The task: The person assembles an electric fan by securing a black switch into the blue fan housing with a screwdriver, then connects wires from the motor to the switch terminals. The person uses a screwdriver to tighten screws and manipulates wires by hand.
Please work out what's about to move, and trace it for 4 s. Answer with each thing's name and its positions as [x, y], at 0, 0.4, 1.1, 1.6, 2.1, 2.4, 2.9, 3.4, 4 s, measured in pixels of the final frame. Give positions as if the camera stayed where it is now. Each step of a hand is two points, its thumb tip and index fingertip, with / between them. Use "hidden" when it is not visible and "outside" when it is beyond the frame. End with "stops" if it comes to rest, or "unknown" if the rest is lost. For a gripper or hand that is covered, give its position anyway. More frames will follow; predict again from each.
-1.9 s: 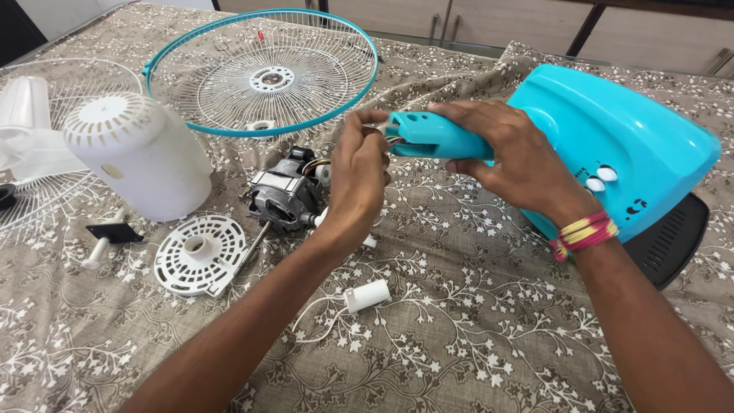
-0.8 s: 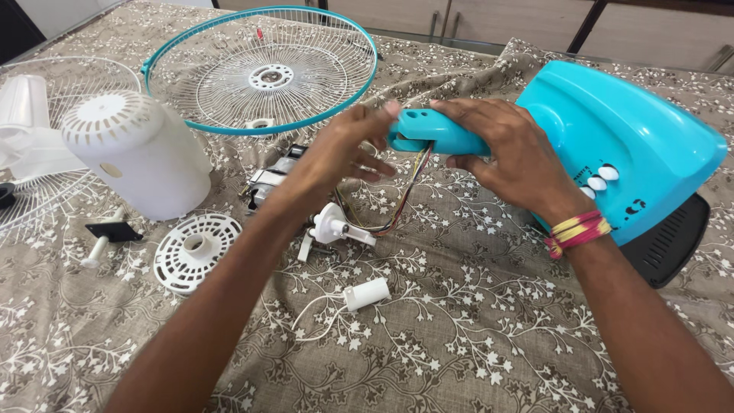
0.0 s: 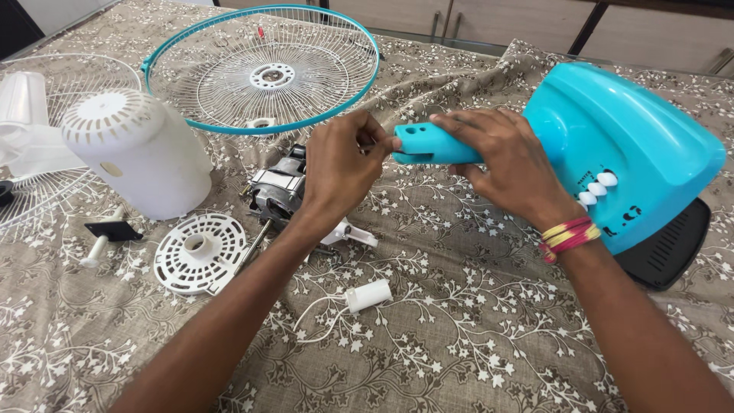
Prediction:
blue fan base housing: [591, 145] [589, 146] [583, 146] [579, 147] [579, 148] [578, 148] [575, 149] [574, 149] [562, 152]
bundle of colored motor wires: [390, 153] [392, 158] [401, 167] [390, 188] [393, 187] [392, 170] [382, 164] [378, 167] [384, 166]
left hand: [397, 142]/[384, 141] [377, 161]/[383, 131] [389, 176]/[388, 169] [349, 215]/[359, 199] [351, 209]/[349, 201] [375, 168]/[374, 157] [371, 168]/[363, 173] [367, 201]/[364, 148] [366, 170]/[359, 177]
right hand: [455, 172]/[433, 115] [452, 173]/[429, 119] [454, 175]/[425, 123] [449, 177]/[424, 127] [447, 175]/[427, 128] [445, 174]/[429, 125] [444, 175]/[425, 128] [443, 173]/[424, 125] [437, 171]/[416, 125]

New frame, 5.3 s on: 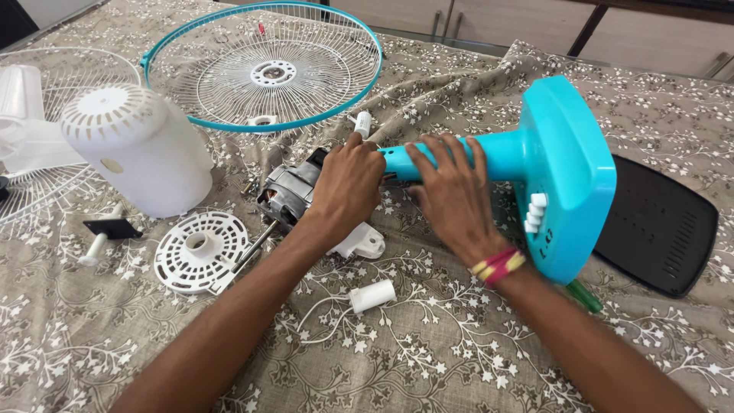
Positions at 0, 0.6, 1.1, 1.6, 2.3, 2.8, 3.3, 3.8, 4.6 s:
blue fan base housing: [537, 170] [530, 171] [530, 171] [530, 171] [530, 171] [522, 165] [461, 191] [410, 198] [404, 219]
bundle of colored motor wires: [389, 177] [389, 174] [387, 175] [384, 176] [496, 192] [588, 205] [506, 194] [436, 216] [458, 239]
left hand: [365, 180]/[369, 174] [369, 179]/[370, 178] [365, 180]/[366, 180] [378, 186]/[371, 177] [433, 158]/[420, 138] [607, 263]/[506, 153] [431, 218]/[451, 149] [346, 174]/[350, 133] [395, 240]/[407, 232]
right hand: [412, 187]/[404, 143] [639, 96]/[633, 75] [549, 171]/[547, 149] [568, 177]/[572, 161] [574, 160]/[560, 156] [580, 171]/[571, 175] [493, 198]/[473, 186] [423, 228]/[408, 214] [447, 247]/[428, 235]

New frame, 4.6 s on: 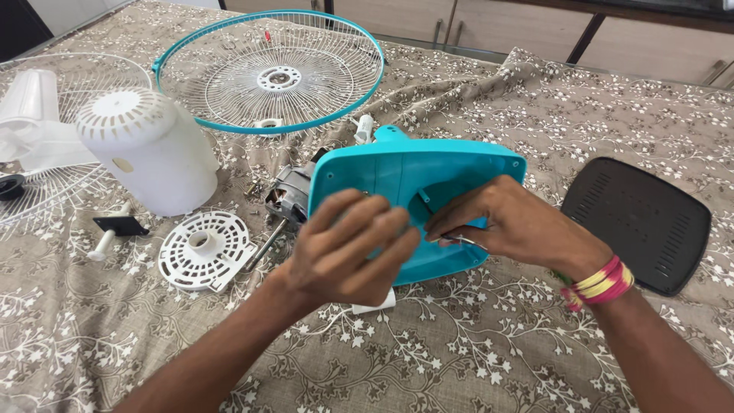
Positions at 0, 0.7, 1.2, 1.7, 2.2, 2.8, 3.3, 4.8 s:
bundle of colored motor wires: [459, 239] [425, 217] [414, 207] [415, 210] [404, 235] [406, 247] [410, 254] [403, 257]
left hand: [397, 239]/[408, 231] [419, 241]/[414, 217] [405, 252]/[402, 206] [390, 226]/[394, 222] [366, 249]/[361, 239] [374, 267]/[371, 270] [383, 274]/[379, 276] [407, 294]/[391, 264]
right hand: [447, 247]/[429, 235] [424, 232]/[416, 226] [415, 224]/[409, 214] [415, 222]/[410, 221] [405, 256]/[406, 238] [431, 284]/[425, 280] [434, 336]/[431, 331] [418, 266]/[418, 256]

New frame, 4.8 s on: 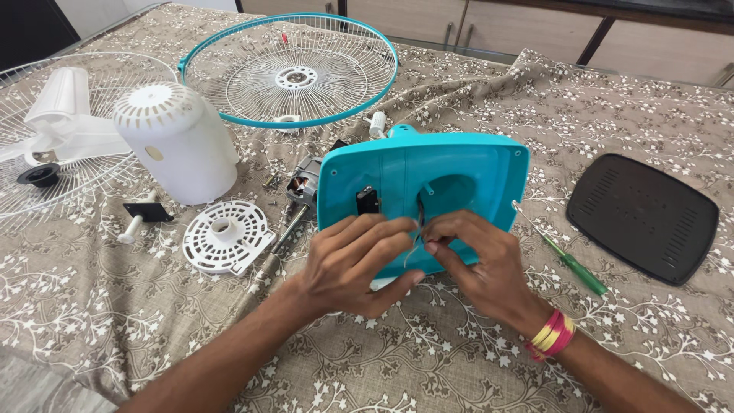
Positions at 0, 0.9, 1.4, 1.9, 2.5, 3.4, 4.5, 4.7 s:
bundle of colored motor wires: [417, 235] [403, 241] [413, 229] [407, 235] [410, 228] [406, 233] [406, 231] [401, 226]
left hand: [422, 269]/[408, 239] [388, 219]/[379, 224] [387, 217]/[401, 208] [390, 219]/[388, 219] [395, 212]/[392, 197] [394, 213]/[385, 213] [359, 195]/[353, 182] [369, 206]/[361, 179]
right hand: [431, 245]/[432, 235] [407, 236]/[406, 228] [426, 218]/[421, 217] [411, 233]/[414, 224] [420, 217]/[418, 208] [412, 224]/[410, 204] [404, 205]/[400, 197] [402, 201]/[397, 196]

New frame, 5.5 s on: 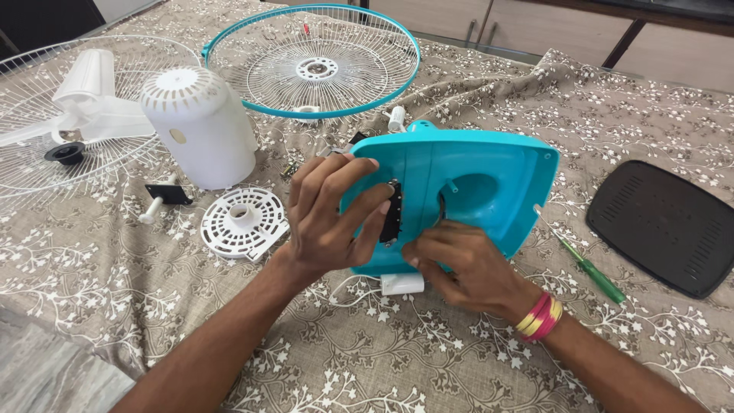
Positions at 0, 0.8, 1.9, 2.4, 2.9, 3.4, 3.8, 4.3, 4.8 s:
bundle of colored motor wires: [440, 216] [429, 233] [414, 201] [430, 215] [431, 218] [431, 219] [430, 223] [420, 224] [427, 224]
left hand: [383, 199]/[387, 186] [391, 196]/[394, 177] [395, 199]/[401, 182] [411, 202]/[416, 197] [408, 203]/[405, 199] [396, 196]/[395, 193] [400, 212]/[411, 193] [404, 207]/[398, 207] [405, 197]/[388, 207]
right hand: [419, 263]/[412, 256] [422, 208]/[431, 191] [414, 190]/[425, 178] [431, 204]/[444, 171] [423, 211]/[452, 187] [431, 201]/[460, 187] [428, 208]/[463, 177] [416, 209]/[447, 225] [420, 204]/[456, 200]

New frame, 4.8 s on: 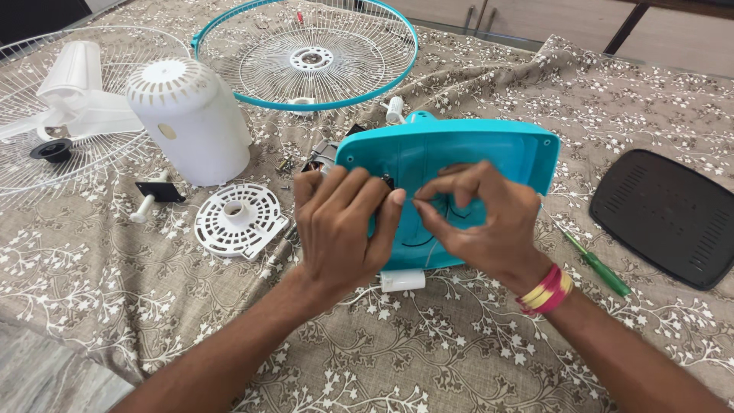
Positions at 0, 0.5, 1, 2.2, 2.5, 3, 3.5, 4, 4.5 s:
left hand: [402, 193]/[385, 203] [391, 200]/[403, 186] [396, 197]/[387, 194] [392, 191]/[371, 199] [384, 185]/[372, 159] [395, 196]/[393, 148] [395, 196]/[396, 169] stops
right hand: [418, 199]/[455, 196] [421, 196]/[463, 173] [410, 204]/[437, 180] [426, 182]/[428, 173] stops

